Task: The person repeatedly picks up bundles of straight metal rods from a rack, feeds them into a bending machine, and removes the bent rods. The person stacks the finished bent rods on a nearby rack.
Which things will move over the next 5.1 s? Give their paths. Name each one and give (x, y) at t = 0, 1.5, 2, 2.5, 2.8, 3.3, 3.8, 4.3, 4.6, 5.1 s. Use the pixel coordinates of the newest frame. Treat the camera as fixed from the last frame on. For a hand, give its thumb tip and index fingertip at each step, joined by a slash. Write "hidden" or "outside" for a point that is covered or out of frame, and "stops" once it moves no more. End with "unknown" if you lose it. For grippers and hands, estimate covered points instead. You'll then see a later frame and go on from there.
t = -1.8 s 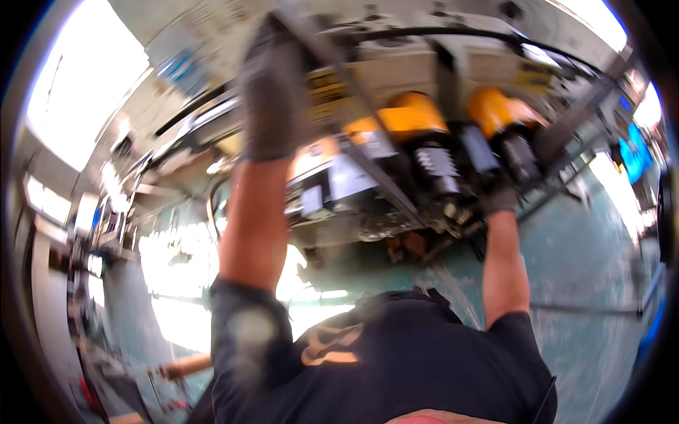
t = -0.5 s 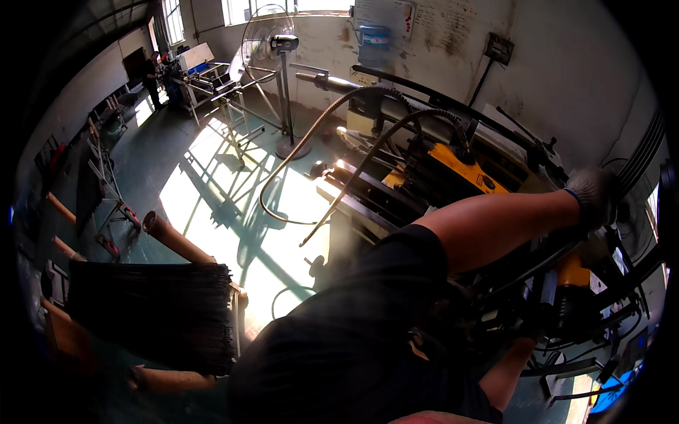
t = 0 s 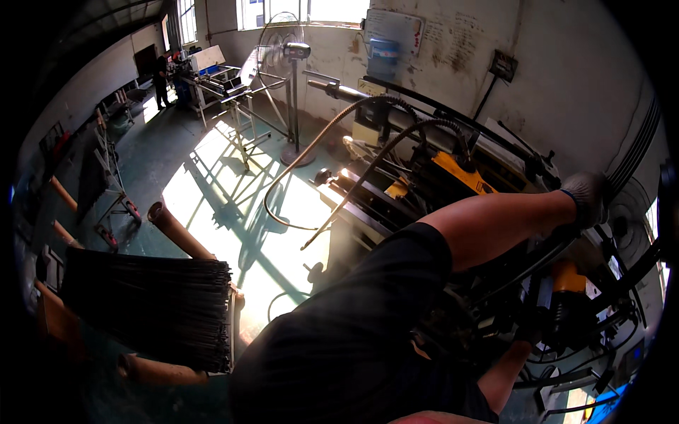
bundle of dark metal rods: (533, 312) (512, 320) (515, 335) outside hidden hidden hidden hidden hidden hidden
left hand: (597, 214)/(595, 195) (579, 198)/(573, 186) (590, 213)/(585, 202) (519, 388)/(524, 375) outside outside (311, 399)/(310, 391) (122, 340)/(118, 337) (128, 348)/(125, 346) (127, 348)/(125, 346)
right hand: (533, 308)/(528, 312) (519, 308)/(518, 299) (520, 309)/(516, 303) outside unknown

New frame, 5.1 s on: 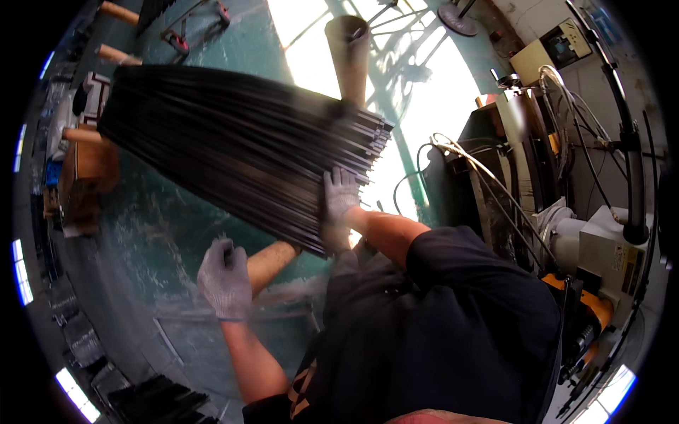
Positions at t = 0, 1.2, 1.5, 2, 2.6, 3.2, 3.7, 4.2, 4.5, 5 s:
bundle of dark metal rods: hidden hidden (229, 173) (255, 198) (278, 233) (409, 282) (512, 341) (544, 335) (554, 339) (554, 343)
left hand: (238, 245)/(230, 238) (238, 235)/(228, 232) (236, 234)/(228, 231) (327, 252)/(326, 248) (312, 229)/(317, 237) (403, 274)/(419, 269) (544, 316)/(546, 312) (571, 218)/(573, 210) (570, 212)/(572, 210) (578, 239)/(577, 245)
right hand: (328, 191)/(332, 172) (321, 214)/(329, 209) (319, 212)/(323, 213) (359, 235)/(375, 238) (460, 327)/(465, 335) (480, 352)/(483, 352) (500, 363)/(503, 358) (534, 372)/(531, 365) (549, 368)/(551, 363) (556, 357)/(555, 351)

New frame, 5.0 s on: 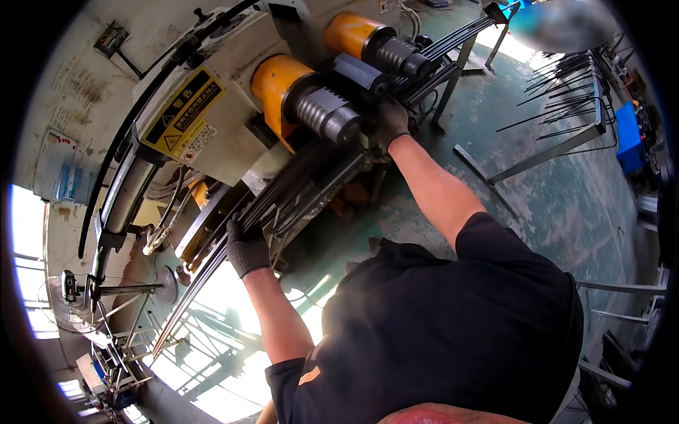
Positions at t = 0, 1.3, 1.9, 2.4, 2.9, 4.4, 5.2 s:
bundle of dark metal rods: (359, 122) (360, 113) (277, 186) (202, 260) (205, 266) (365, 112) (365, 112)
left hand: (226, 225)/(232, 215) (222, 241)/(225, 230) (177, 307)/(180, 291) (162, 336)/(165, 328) (163, 332)/(159, 325) (277, 261)/(277, 258) (292, 267)/(293, 260)
right hand: (376, 91)/(371, 93) (411, 155)/(408, 160) (406, 195)/(405, 202) (417, 238)/(420, 235) (390, 220)/(390, 222) (398, 196)/(399, 191) (416, 228)/(421, 234)

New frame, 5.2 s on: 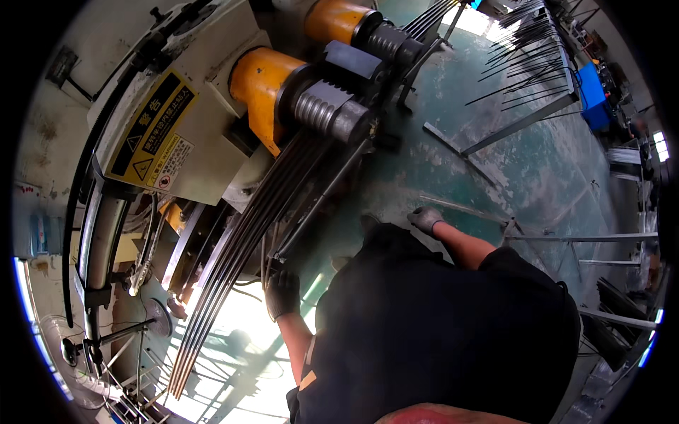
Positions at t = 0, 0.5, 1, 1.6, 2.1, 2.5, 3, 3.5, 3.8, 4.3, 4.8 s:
bundle of dark metal rods: (355, 98) (360, 92) (380, 79) (371, 90) (369, 91) (371, 91) (368, 92) (364, 97) (365, 101) (369, 98) (373, 96)
left hand: (290, 279)/(289, 272) (196, 308)/(195, 286) (61, 339)/(51, 269) outside outside outside outside outside outside outside outside
right hand: (410, 214)/(414, 219) (383, 100)/(377, 100) (362, 66)/(358, 65) (355, 64)/(353, 68) (355, 64)/(353, 68) (357, 65)/(354, 68) (353, 64)/(349, 70) (357, 74)/(351, 76) (355, 78)/(348, 79) (352, 81)/(347, 83) (350, 82)/(346, 87)

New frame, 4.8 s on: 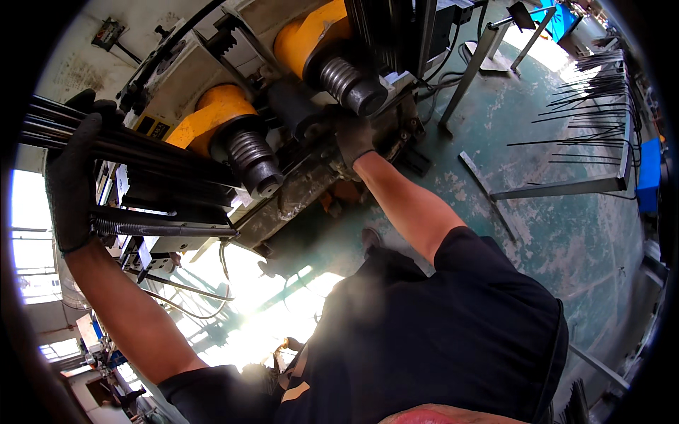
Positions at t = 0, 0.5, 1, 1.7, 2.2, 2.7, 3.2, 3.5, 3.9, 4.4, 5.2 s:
bundle of dark metal rods: (318, 143) (410, 211) (586, 269) (640, 166) hidden hidden hidden hidden hidden hidden hidden
left hand: (94, 118)/(98, 95) (71, 280)/(57, 238) (397, 266)/(403, 250) (504, 228)/(502, 219) (428, 314)/(419, 305) outside outside outside outside outside outside
right hand: (330, 112)/(329, 115) (405, 163)/(399, 158) (606, 224)/(603, 226) (628, 162)/(636, 151) (496, 247)/(497, 237) (397, 284)/(395, 271) (309, 385)/(291, 379) (309, 399)/(291, 390) (305, 395)/(302, 388) (301, 394)/(301, 391) (297, 415)/(297, 408)

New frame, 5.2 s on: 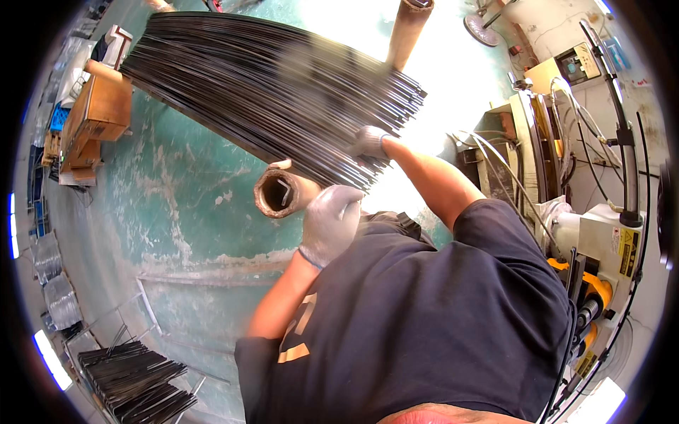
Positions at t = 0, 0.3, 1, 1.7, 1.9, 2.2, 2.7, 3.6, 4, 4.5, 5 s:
bundle of dark metal rods: (255, 93) (267, 106) (333, 182) (507, 252) (532, 266) (548, 277) (565, 303) (562, 321) (560, 321) (550, 320) (561, 319)
left hand: (351, 201)/(357, 195) (346, 179)/(348, 177) (355, 177)/(351, 185) (546, 225)/(544, 224) (579, 220)/(580, 215) (581, 145)/(583, 151) (578, 156)/(578, 163) (579, 173)/(582, 182) (580, 192)/(581, 200) (583, 180)/(583, 186) (582, 208)/(583, 215)
right hand: (347, 151)/(359, 155) (368, 162)/(383, 164) (450, 291)/(459, 298) (497, 296)/(498, 290) (510, 308)/(509, 308) (517, 347)/(516, 341) (556, 340)/(553, 339) (560, 331)/(558, 327) (558, 334)/(557, 325) (524, 335)/(520, 329) (528, 303)/(525, 305)

